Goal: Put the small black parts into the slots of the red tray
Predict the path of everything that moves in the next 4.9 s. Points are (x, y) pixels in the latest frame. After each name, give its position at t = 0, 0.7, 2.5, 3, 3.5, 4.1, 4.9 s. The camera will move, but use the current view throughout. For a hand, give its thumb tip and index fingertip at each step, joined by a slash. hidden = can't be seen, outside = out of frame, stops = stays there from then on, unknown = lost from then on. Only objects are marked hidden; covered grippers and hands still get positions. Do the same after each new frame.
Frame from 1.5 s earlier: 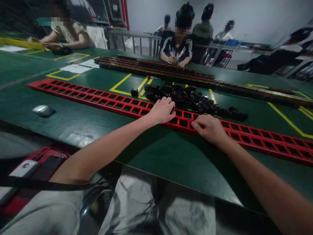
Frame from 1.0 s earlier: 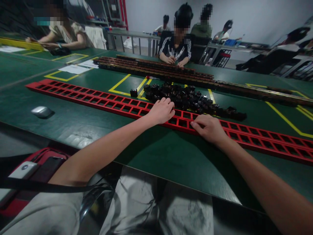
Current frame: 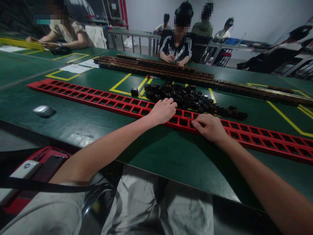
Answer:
left hand: (175, 108)/(175, 107) (174, 109)/(176, 108) (173, 110)/(178, 107) (175, 110)/(177, 108) (179, 113)/(180, 108) (180, 114)/(181, 108) (185, 120)/(188, 112)
right hand: (192, 121)/(197, 128) (193, 121)/(197, 127) (193, 121)/(195, 125) (197, 116)/(198, 114) (196, 115)/(197, 110) (200, 113)/(204, 103) (196, 119)/(194, 115)

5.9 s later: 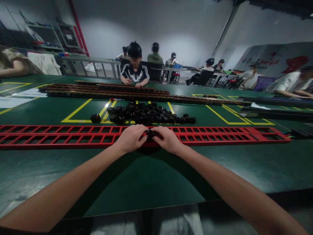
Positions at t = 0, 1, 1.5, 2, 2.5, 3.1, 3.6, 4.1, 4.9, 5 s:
small black plastic part: (150, 134) (151, 134) (171, 118) (169, 125) hidden hidden hidden hidden hidden hidden
right hand: (154, 137)/(150, 132) (153, 138)/(146, 129) (166, 122)/(166, 114) (168, 121)/(168, 126) (167, 123)/(168, 127) (166, 124)/(168, 128) (165, 125)/(167, 128) (166, 126)/(168, 129) (166, 127)/(165, 127) (166, 127)/(164, 126)

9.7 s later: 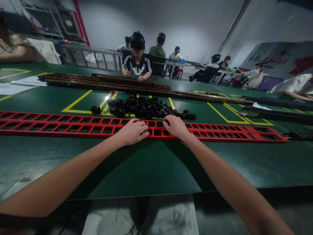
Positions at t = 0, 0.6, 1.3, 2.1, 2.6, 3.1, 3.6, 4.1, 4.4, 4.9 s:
small black plastic part: hidden hidden hidden hidden hidden hidden hidden (174, 115) (176, 116) (176, 123)
right hand: (164, 121)/(164, 123) (164, 121)/(164, 123) (164, 121)/(164, 123) (164, 121)/(164, 123) (163, 121)/(164, 123) (163, 120)/(163, 118) (162, 121)/(163, 120) (170, 116)/(170, 114) (175, 114)/(171, 113) (174, 119)/(173, 120)

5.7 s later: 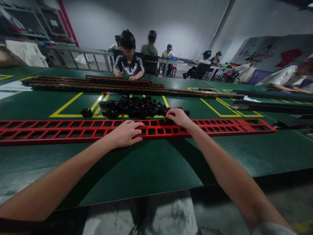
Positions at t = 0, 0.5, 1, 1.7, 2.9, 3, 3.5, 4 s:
small black plastic part: (169, 121) (164, 122) (159, 122) stops
small black plastic part: hidden (180, 110) (180, 110) (180, 110) (180, 109) (176, 111) (171, 114) (171, 116)
right hand: (168, 116)/(166, 118) (165, 118)/(163, 120) (162, 119)/(160, 121) (165, 118)/(161, 121) (179, 113)/(176, 106) (177, 115)/(173, 109) (166, 116)/(167, 114) (165, 114)/(170, 119)

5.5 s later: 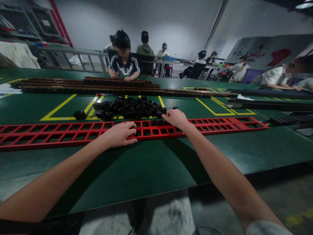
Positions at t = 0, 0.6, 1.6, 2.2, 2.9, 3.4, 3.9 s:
right hand: (163, 115)/(168, 119) (162, 116)/(167, 120) (165, 114)/(168, 117) (165, 115)/(167, 117) (169, 114)/(168, 111) (170, 116)/(169, 115) (174, 115)/(168, 111)

